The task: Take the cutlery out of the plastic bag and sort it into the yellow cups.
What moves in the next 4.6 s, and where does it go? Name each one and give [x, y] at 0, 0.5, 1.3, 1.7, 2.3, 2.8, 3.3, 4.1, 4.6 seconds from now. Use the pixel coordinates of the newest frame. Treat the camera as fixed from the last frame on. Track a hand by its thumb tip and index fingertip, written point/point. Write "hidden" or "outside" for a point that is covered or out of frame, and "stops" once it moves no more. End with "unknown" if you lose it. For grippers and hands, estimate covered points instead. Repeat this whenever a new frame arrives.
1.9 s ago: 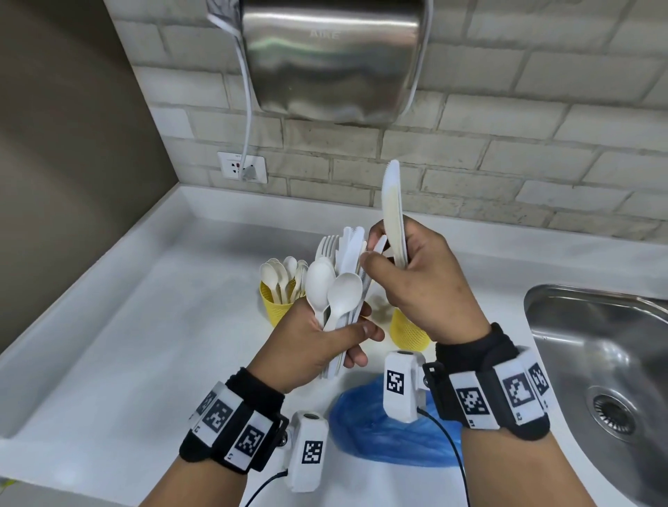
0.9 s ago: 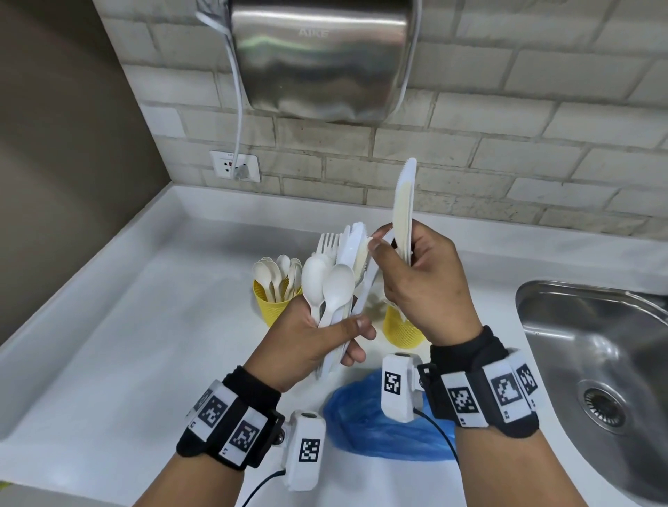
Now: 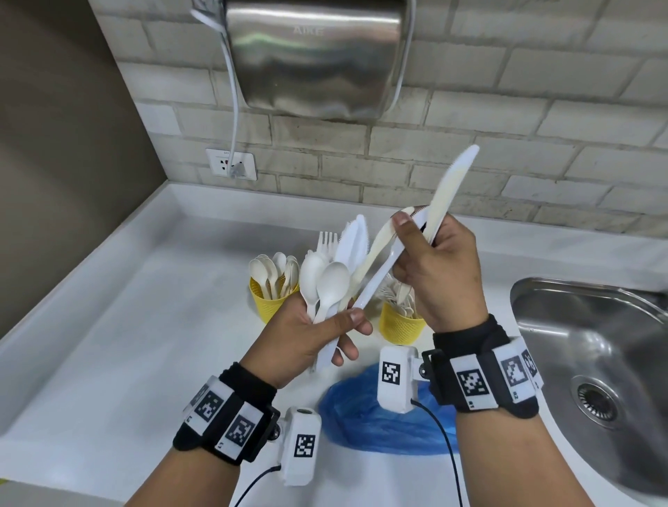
bunch of mixed white plastic cutlery: [330, 282] [331, 277] [337, 275] [337, 284] [340, 292] [329, 285] [328, 281] [336, 285] [335, 285]
bunch of white plastic knives: [444, 199] [424, 216] [468, 196] [420, 207] [430, 213] [462, 207] [430, 245] [488, 233] [448, 221]
left hand: [357, 310]/[362, 309] [358, 303]/[362, 303] [365, 304]/[355, 309] [360, 313]/[355, 318] [364, 321]/[362, 327] [353, 308]/[354, 314] [355, 307]/[355, 311] [361, 313]/[357, 321] [364, 310]/[368, 319]
right hand: [401, 218]/[403, 233] [397, 226]/[376, 243] [421, 199]/[423, 215] [378, 229]/[383, 219] [399, 243]/[402, 241] [418, 228]/[416, 220] [378, 251]/[384, 271] [467, 233]/[453, 242] [397, 236]/[409, 253]

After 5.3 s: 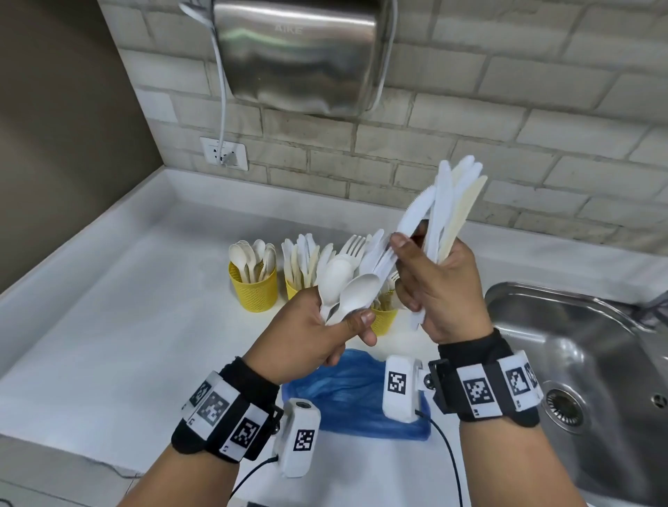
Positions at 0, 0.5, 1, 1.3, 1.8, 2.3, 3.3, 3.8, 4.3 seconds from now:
bunch of mixed white plastic cutlery: [343, 284] [371, 286] [394, 296] [403, 296] [414, 286] [393, 283] [398, 276] [418, 284] [415, 270]
bunch of white plastic knives: [446, 217] [520, 222] [557, 216] [485, 214] [508, 189] [585, 199] [488, 230] [544, 237] [572, 193]
left hand: [369, 309]/[368, 317] [391, 314]/[393, 317] [417, 320]/[418, 327] [424, 319]/[425, 325] [435, 307]/[434, 321] [419, 303]/[416, 321] [425, 293]/[415, 315] [456, 303]/[425, 319] [447, 284]/[432, 296]
right hand: [398, 234]/[406, 247] [520, 204]/[497, 202] [518, 211]/[504, 228] [447, 244]/[447, 246] [474, 213]/[478, 223] [542, 198]/[544, 211] [444, 245]/[447, 254] [528, 219]/[518, 229] [515, 188]/[522, 209]

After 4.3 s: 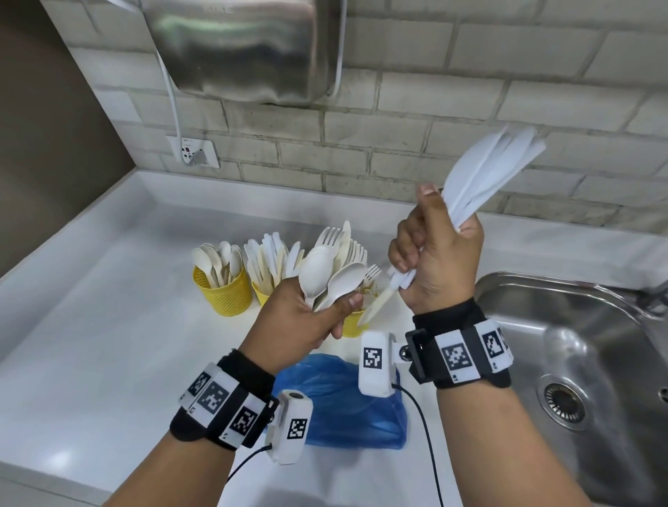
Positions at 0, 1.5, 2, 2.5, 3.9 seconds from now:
bunch of mixed white plastic cutlery: [328, 276] [279, 272] [329, 270] [299, 279] [218, 298]
bunch of white plastic knives: [472, 191] [512, 196] [415, 222] [437, 244] [287, 253]
left hand: [355, 291]/[350, 302] [308, 280]/[286, 323] [358, 283]/[330, 322] [333, 286]/[344, 302] [255, 293]/[241, 340]
right hand: [418, 188]/[422, 210] [460, 199]/[455, 208] [372, 233]/[377, 247] [420, 231]/[415, 232] [275, 254]/[283, 257]

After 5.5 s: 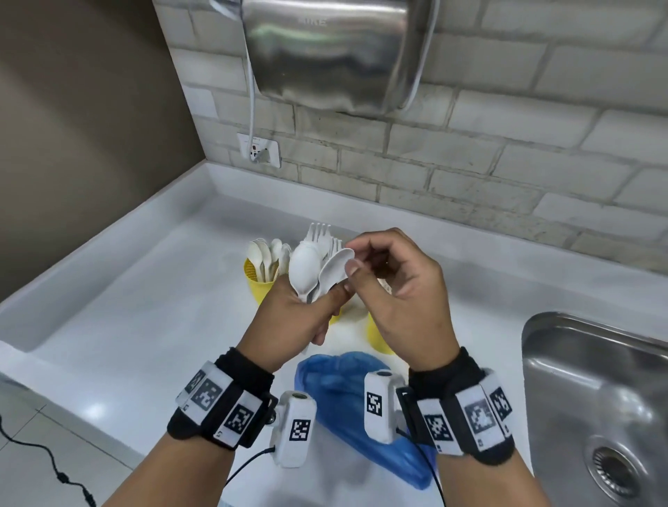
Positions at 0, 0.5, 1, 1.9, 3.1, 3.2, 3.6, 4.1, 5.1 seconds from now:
bunch of mixed white plastic cutlery: [313, 270] [342, 279] [373, 284] [389, 283] [398, 290] [400, 292] [411, 286] [409, 291] [389, 301]
bunch of white plastic spoons: [332, 272] [379, 274] [482, 295] [440, 300] [462, 293] [507, 293] [449, 300] [447, 293] [476, 289]
left hand: [350, 278]/[334, 300] [382, 304]/[371, 310] [390, 305]/[374, 317] [403, 309]/[384, 307] [402, 322]/[394, 312] [399, 317]/[392, 310] [415, 311]/[397, 312] [408, 325]/[411, 314] [414, 309]/[422, 320]
right hand: [352, 263]/[350, 251] [391, 260]/[396, 271] [441, 272]/[456, 271] [402, 294]/[415, 290] [480, 273]/[471, 265] [531, 272]/[530, 267] [403, 298]/[423, 294] [429, 297]/[435, 313] [448, 281]/[457, 280]

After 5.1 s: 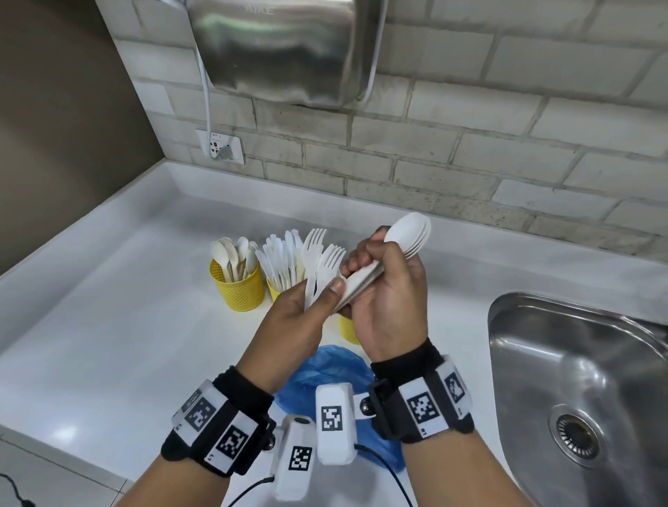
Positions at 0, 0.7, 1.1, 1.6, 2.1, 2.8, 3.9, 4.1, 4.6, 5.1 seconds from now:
bunch of mixed white plastic cutlery: [318, 274] [300, 284] [282, 299] [238, 262] [219, 244] [177, 232] [287, 256] [359, 270] [369, 289] [367, 290]
bunch of white plastic spoons: [388, 254] [368, 261] [379, 284] [359, 262] [278, 248] hidden [209, 249] stops
left hand: [338, 277]/[350, 288] [318, 291]/[335, 288] [310, 314]/[323, 317] [239, 270]/[239, 279] [206, 254]/[192, 270] [159, 239]/[154, 250] [221, 242]/[237, 264] [283, 291]/[289, 295] [324, 327]/[336, 314] [341, 329]/[355, 320]
right hand: [365, 250]/[371, 247] [332, 279]/[331, 280] [339, 289]/[340, 292] [330, 257]/[330, 268] [263, 256]/[277, 238] [213, 249]/[234, 223] [283, 221]/[280, 227] [365, 235]/[359, 243] [382, 270]/[376, 261] [365, 307]/[388, 271]

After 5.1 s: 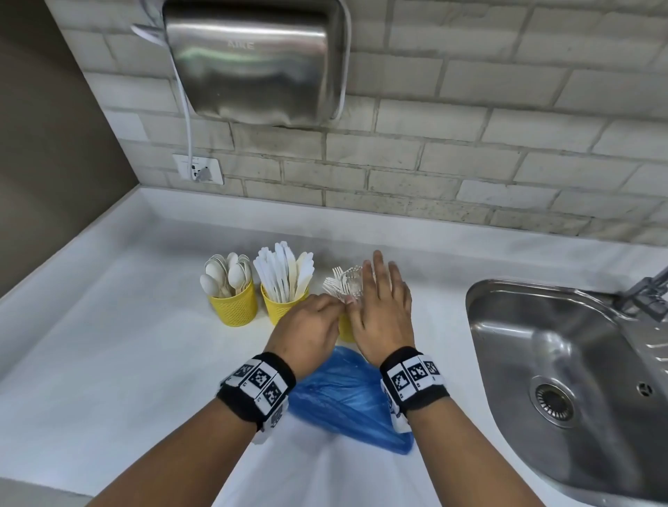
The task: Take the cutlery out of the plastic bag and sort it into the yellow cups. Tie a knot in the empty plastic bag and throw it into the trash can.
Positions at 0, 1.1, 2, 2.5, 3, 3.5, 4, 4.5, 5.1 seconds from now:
bunch of mixed white plastic cutlery: [348, 284] [335, 277] [364, 267] stops
blue plastic bag: [347, 398] [347, 398] [368, 366] [352, 354] [335, 351] [292, 345] [200, 339] [212, 301] [180, 335]
yellow cup for forks: [347, 325] [336, 308] [364, 297] [364, 297] [364, 297] [364, 297] [364, 297] hidden hidden
left hand: [333, 322]/[343, 311] [265, 299]/[276, 294] [321, 340]/[318, 350] [338, 325]/[312, 341] [331, 335]/[334, 331] [269, 335]/[285, 337] [208, 251]/[209, 260] [227, 309]/[234, 317] [227, 328]/[206, 346]
right hand: [351, 297]/[366, 263] [328, 299]/[351, 260] [317, 362]/[330, 302] [380, 347]/[374, 313] [336, 365]/[321, 325] [327, 335]/[312, 316] [238, 364]/[242, 363] [276, 284]/[268, 273] [219, 300]/[214, 301]

